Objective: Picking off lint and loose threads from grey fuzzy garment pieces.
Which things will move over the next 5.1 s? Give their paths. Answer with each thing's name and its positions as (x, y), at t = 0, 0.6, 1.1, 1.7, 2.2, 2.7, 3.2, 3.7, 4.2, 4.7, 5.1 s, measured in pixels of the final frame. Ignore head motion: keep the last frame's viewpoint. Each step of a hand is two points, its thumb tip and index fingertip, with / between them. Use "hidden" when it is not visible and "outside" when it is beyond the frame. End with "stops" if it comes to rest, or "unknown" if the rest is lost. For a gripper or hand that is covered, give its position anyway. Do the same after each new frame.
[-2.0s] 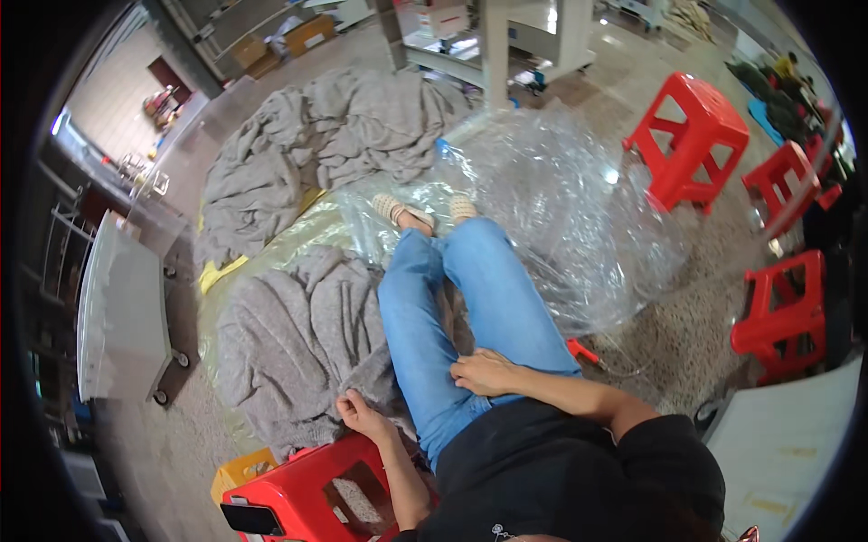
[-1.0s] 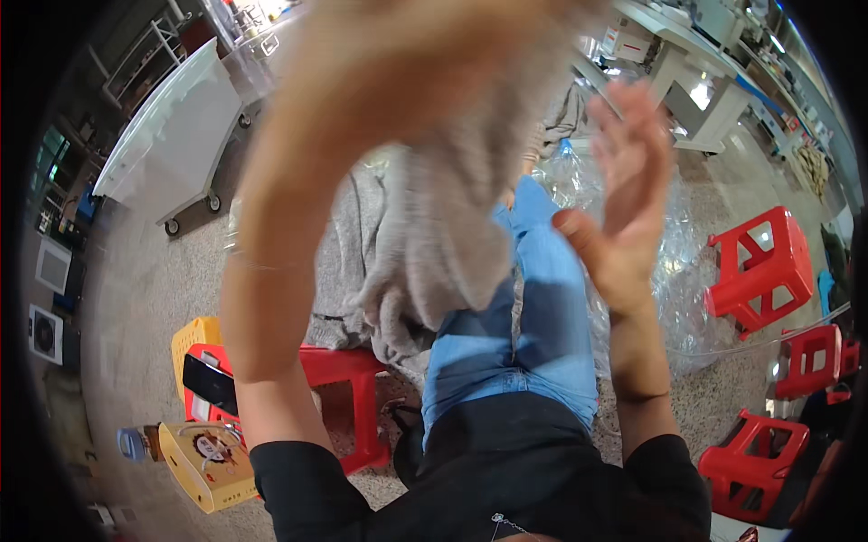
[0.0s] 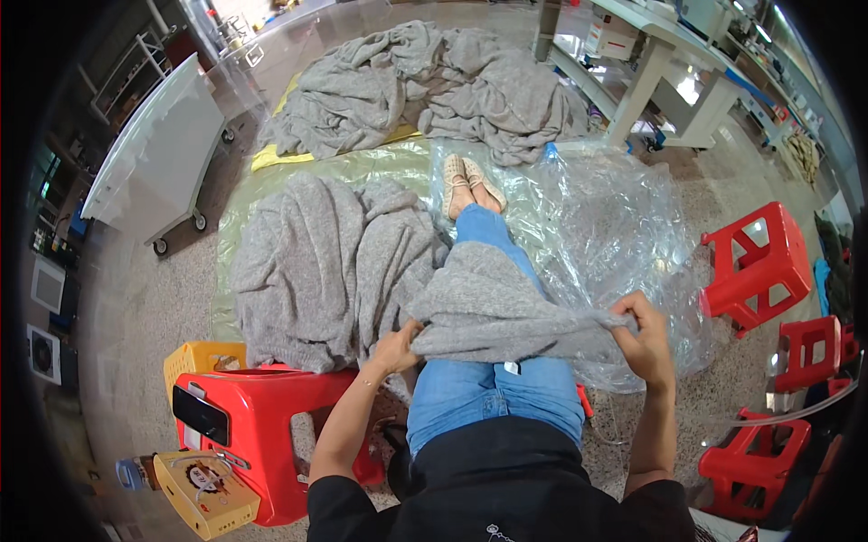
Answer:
grey fuzzy knit garment: (488, 309) (487, 305) (472, 344) (442, 339) (446, 346) (505, 384) (458, 375) (436, 384) (459, 369) (490, 335) (484, 351)
left hand: (422, 350)/(417, 333) (343, 366)/(340, 362) (307, 298)/(312, 297) (457, 383)/(461, 389) (406, 349)/(411, 333) (499, 324)/(521, 280) (447, 419)/(452, 411) (355, 416)/(351, 394) (264, 415)/(260, 366) (465, 367)/(473, 338) (454, 361)/(447, 355)
right hand: (615, 326)/(623, 316) (608, 323)/(609, 315) (558, 468)/(564, 462) (470, 418)/(459, 406) (455, 294)/(454, 284) (518, 414)/(503, 375) (467, 315)/(443, 290) (493, 284)/(478, 278) (805, 318)/(811, 255) (467, 453)/(445, 455) (455, 520)/(437, 522)

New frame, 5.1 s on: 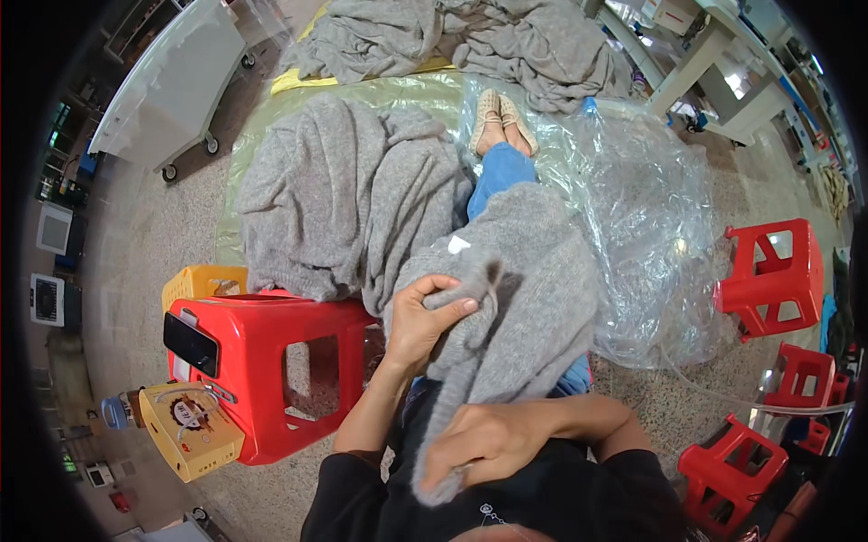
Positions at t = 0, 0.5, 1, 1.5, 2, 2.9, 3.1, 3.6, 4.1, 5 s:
grey fuzzy knit garment: (509, 298) (513, 271) stops
left hand: (471, 304)/(465, 296) (466, 315)/(465, 299) (447, 305)/(444, 298) (445, 303)/(446, 293) (452, 329)/(461, 315) (456, 325)/(453, 313) (457, 330)/(459, 323) (451, 323)/(455, 320) (463, 328)/(468, 308) (482, 335)/(479, 323)
right hand: (450, 483)/(430, 484) (486, 330)/(474, 316) (474, 339)/(460, 326) (483, 343)/(469, 330) (481, 343)/(478, 333) (479, 334)/(480, 324) (487, 332)/(490, 331) (476, 338)/(475, 325) (517, 310)/(511, 298) (485, 329)/(493, 329)

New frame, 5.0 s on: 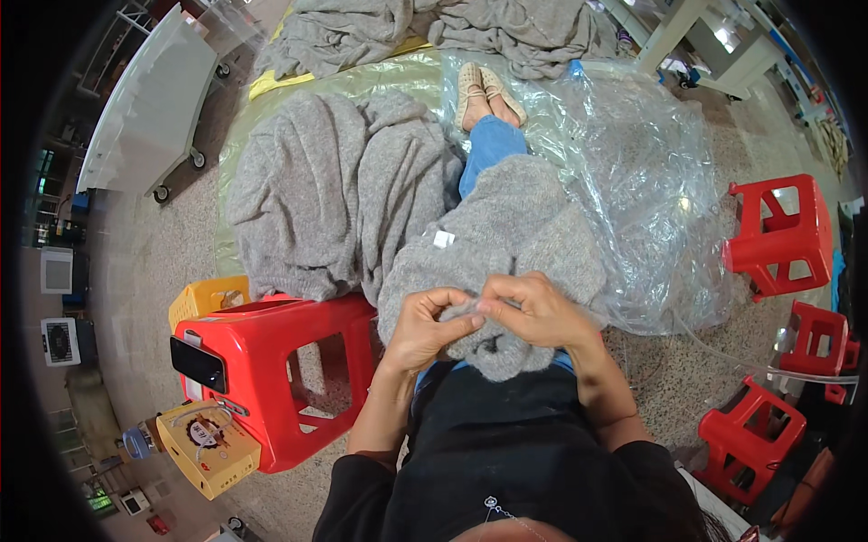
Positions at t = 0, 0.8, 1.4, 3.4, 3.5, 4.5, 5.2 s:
left hand: (481, 322)/(477, 310) (457, 301)/(456, 289) (461, 318)/(460, 305) (464, 316)/(456, 302) (464, 316)/(457, 302) (458, 322)/(463, 301) (416, 301)/(423, 278)
right hand: (482, 316)/(491, 315) (475, 313)/(485, 302) (485, 314)/(489, 303) (493, 313)/(482, 309) (494, 315)/(481, 309) (509, 304)/(499, 293) (528, 283)/(534, 284)

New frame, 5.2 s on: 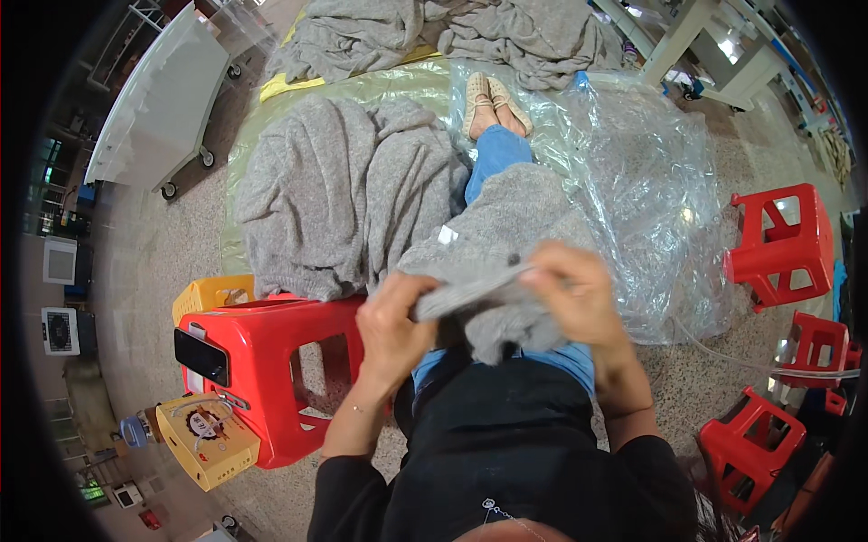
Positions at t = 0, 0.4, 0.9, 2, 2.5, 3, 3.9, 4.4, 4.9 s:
grey fuzzy knit garment: (495, 257) (489, 295) (512, 239) (512, 239) (510, 250) (509, 248) (507, 243) (507, 243) (495, 247)
left hand: (421, 299)/(429, 277) (330, 368)/(343, 354) (512, 292)/(514, 260) (481, 273)/(479, 268) (406, 260)/(405, 251) (450, 278)/(454, 280) (485, 312)/(484, 304) (485, 304)/(494, 285) (476, 292)/(474, 293)
right hand: (530, 282)/(535, 283) (652, 259)/(637, 267) (531, 272)/(528, 276) (496, 287)/(500, 282) (555, 290)/(548, 275) (590, 298)/(585, 269) (529, 315)/(506, 298) (515, 313)/(510, 297) (514, 282)/(510, 260)

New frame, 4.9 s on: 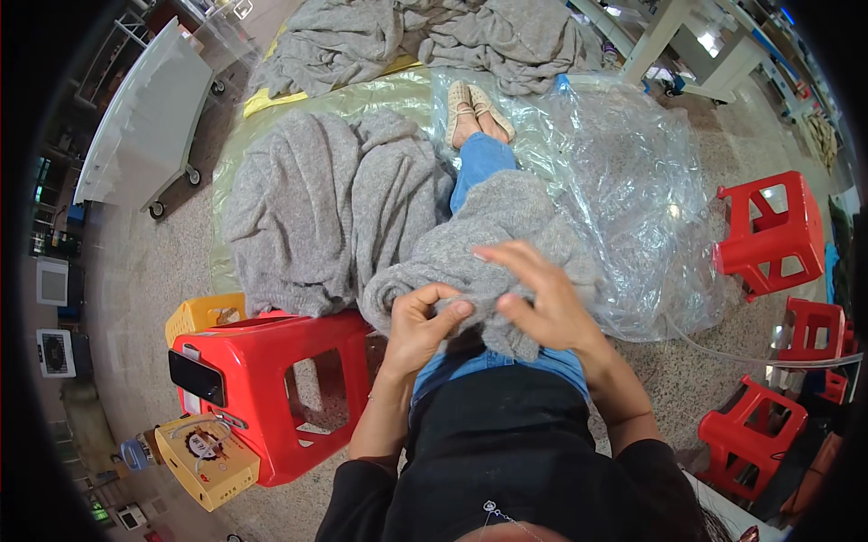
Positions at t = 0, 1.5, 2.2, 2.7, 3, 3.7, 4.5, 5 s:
grey fuzzy knit garment: (481, 257) (490, 254) (502, 261) (497, 253) stops
left hand: (465, 303)/(463, 304) (453, 290)/(451, 284) (408, 294)/(414, 284) (460, 298)/(466, 300) (468, 303)/(469, 301) (474, 323)/(470, 311) (468, 319)/(467, 314) (479, 319)/(475, 297)
right hand: (502, 291)/(497, 270) (472, 308)/(480, 305) (576, 289)/(561, 266) (526, 328)/(505, 314) (501, 324)/(492, 313) (511, 321)/(495, 308) (492, 328)/(495, 315) (504, 319)/(493, 298)

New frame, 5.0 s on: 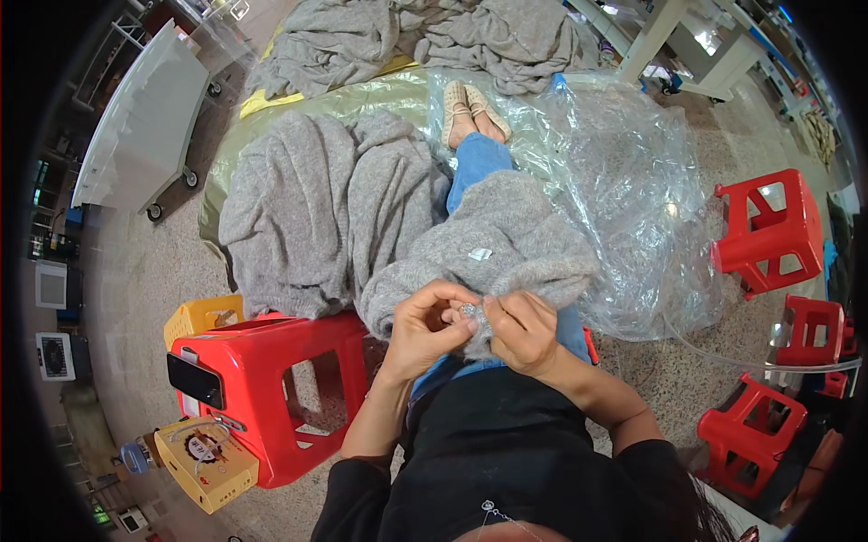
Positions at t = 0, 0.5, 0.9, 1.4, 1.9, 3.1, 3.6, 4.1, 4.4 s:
grey fuzzy knit garment: (488, 252) (486, 252) (486, 250) (485, 252) (488, 265) hidden outside outside outside
left hand: (475, 321)/(471, 299) (452, 294)/(455, 298) (476, 309)/(461, 293) (475, 306)/(482, 285) (368, 300)/(380, 272) (429, 282)/(425, 266) (418, 289)/(412, 278) (371, 283)/(359, 279) (341, 249)/(345, 247)
right hand: (500, 320)/(489, 300) (493, 318)/(480, 308) (495, 306)/(487, 298) (493, 309)/(483, 299) (595, 261)/(585, 227) unknown

